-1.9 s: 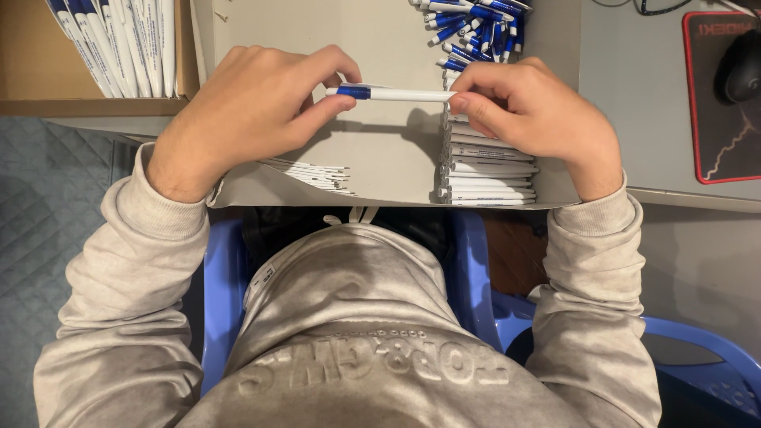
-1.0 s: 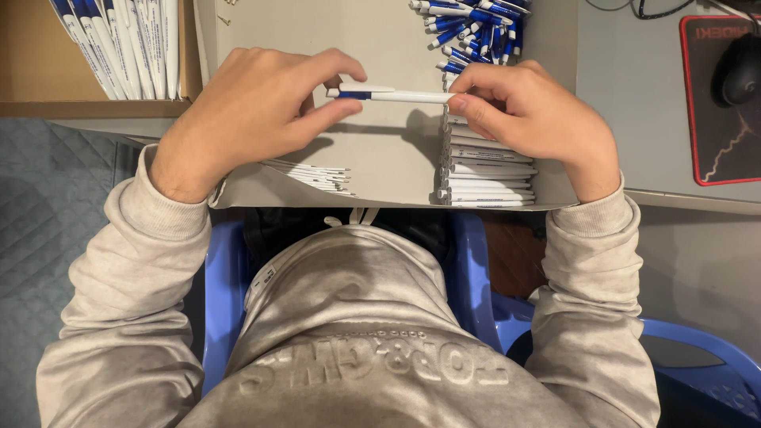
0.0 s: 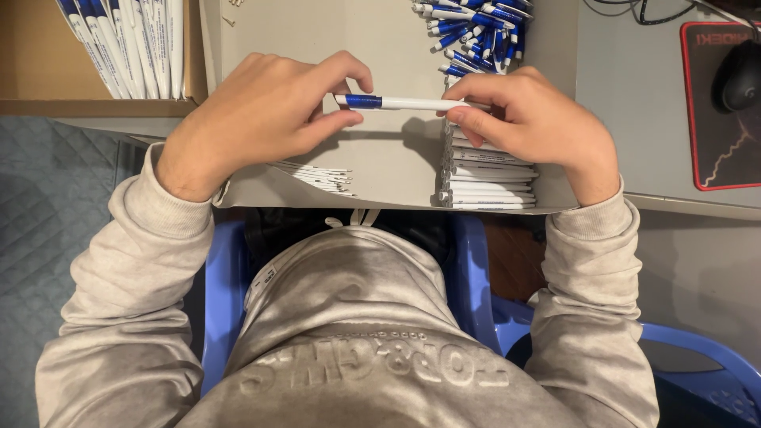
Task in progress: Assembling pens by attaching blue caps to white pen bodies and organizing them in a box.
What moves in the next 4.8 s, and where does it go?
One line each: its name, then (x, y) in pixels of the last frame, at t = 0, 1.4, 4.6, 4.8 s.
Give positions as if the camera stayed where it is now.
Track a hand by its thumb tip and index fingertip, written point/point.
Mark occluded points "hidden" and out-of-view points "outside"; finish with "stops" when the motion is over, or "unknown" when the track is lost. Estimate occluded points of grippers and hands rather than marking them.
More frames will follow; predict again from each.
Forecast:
blue pen cap with white clip: (360, 101) (363, 93) hidden outside
white pen barrel: (433, 105) (435, 103) (466, 92) (482, 83)
right hand: (452, 112)/(447, 123) (452, 109)/(451, 124) (486, 102)/(479, 101) (499, 91)/(491, 97)

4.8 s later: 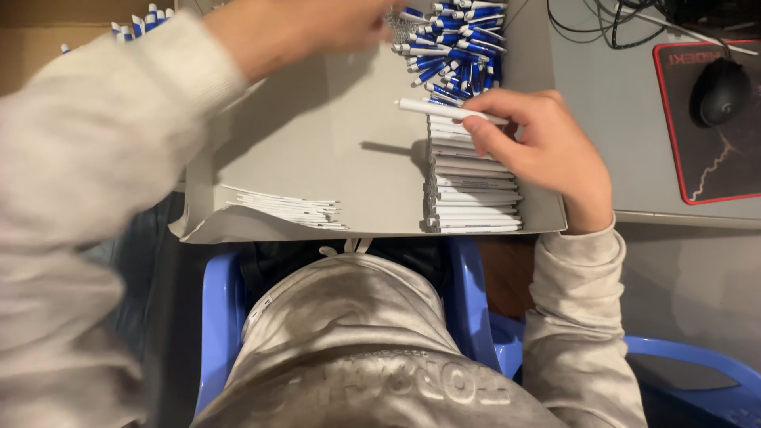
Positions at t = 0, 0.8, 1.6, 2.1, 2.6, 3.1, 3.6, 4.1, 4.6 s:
white pen barrel: (452, 113) (427, 113) (433, 124) (437, 118) (442, 112) (531, 40) (512, 31) (474, 85) hidden
thin white ink refill: hidden hidden (366, 128) (347, 135) (353, 157) (348, 166) hidden hidden hidden
left hand: (386, 50)/(392, 34) (359, 105)/(337, 111) (324, 128)/(283, 144) (296, 137)/(282, 156) (362, 168)/(359, 136) (327, 174)/(324, 166) (252, 175)/(280, 178) (436, 104)/(409, 87) (324, 21)/(331, 14)
right hand: (468, 120)/(462, 125) (407, 128)/(396, 100) (408, 128)/(395, 122) (406, 122)/(409, 132) (411, 117)/(413, 125) (492, 30)/(487, 44) (468, 23)/(496, 59) (431, 97)/(455, 112) (475, 139)/(432, 100)

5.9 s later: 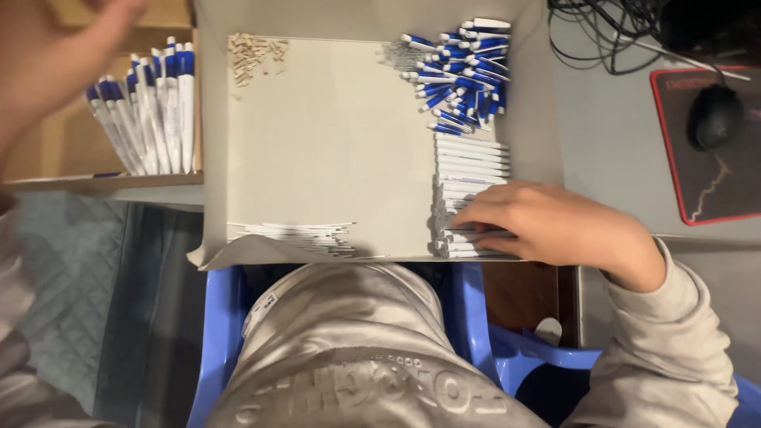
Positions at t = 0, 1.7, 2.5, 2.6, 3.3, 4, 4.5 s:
right hand: (480, 248)/(455, 228) (471, 197)/(457, 193) (454, 182)/(438, 178) (458, 178)/(442, 177) (447, 183)/(426, 176) (454, 169)/(457, 196) (454, 174)/(455, 192)

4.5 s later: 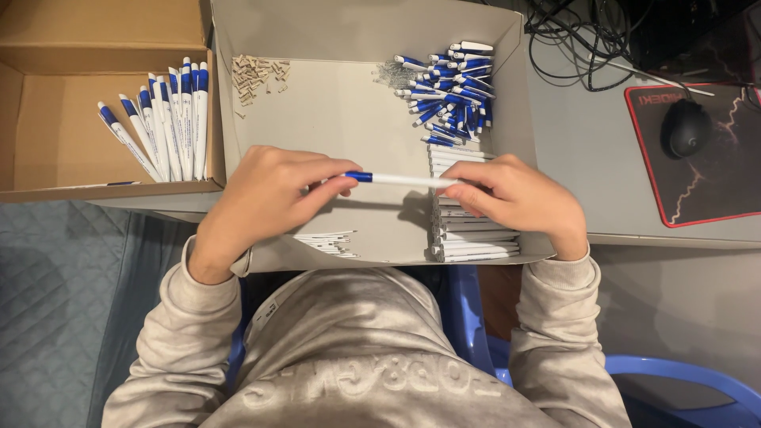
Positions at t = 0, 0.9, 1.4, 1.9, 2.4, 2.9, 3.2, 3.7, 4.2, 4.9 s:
left hand: (348, 181)/(360, 178) (346, 187)/(355, 181) outside/(410, 418) (344, 193)/(360, 138) (339, 191)/(350, 185) (336, 188)/(350, 183) (333, 188)/(351, 187) (337, 190)/(354, 178) (335, 188)/(346, 187) (334, 183)/(339, 200)
right hand: (449, 184)/(450, 202) (458, 176)/(458, 202) (465, 177)/(461, 200) (464, 181)/(459, 201) (459, 176)/(454, 202) (454, 178)/(463, 208) (452, 177)/(470, 209) (457, 175)/(478, 213) (454, 178)/(471, 211) (455, 185)/(450, 201)

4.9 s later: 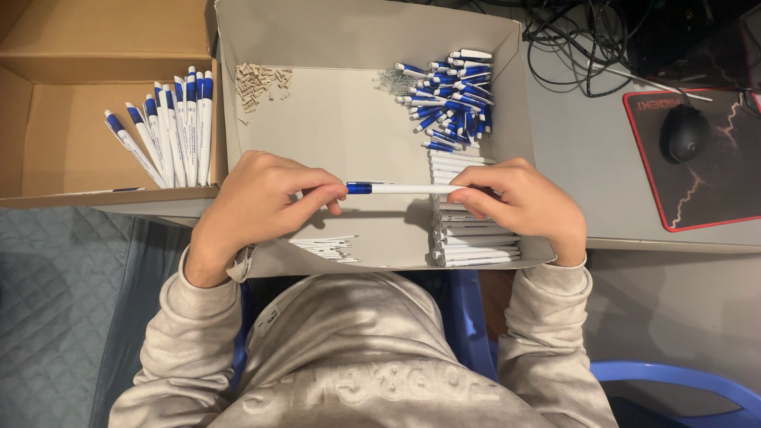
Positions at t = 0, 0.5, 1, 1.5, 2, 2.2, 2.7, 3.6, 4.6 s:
left hand: (336, 187)/(341, 204) (342, 197)/(353, 183) (339, 193)/(352, 185) (344, 197)/(352, 190) (342, 199)/(357, 175) (342, 193)/(357, 179) stops

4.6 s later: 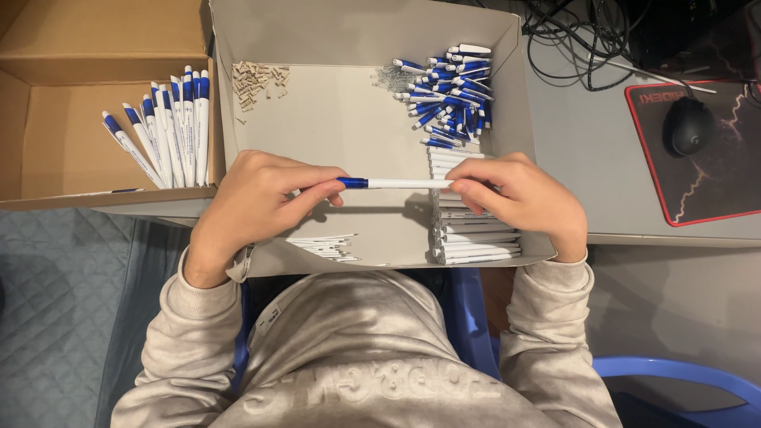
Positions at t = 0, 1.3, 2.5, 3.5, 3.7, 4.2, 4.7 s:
left hand: (331, 183)/(353, 179) (342, 198)/(351, 189) (334, 179)/(324, 208) (336, 182)/(352, 178) (335, 180)/(348, 187) (336, 177)/(330, 208) (340, 181)/(353, 179)

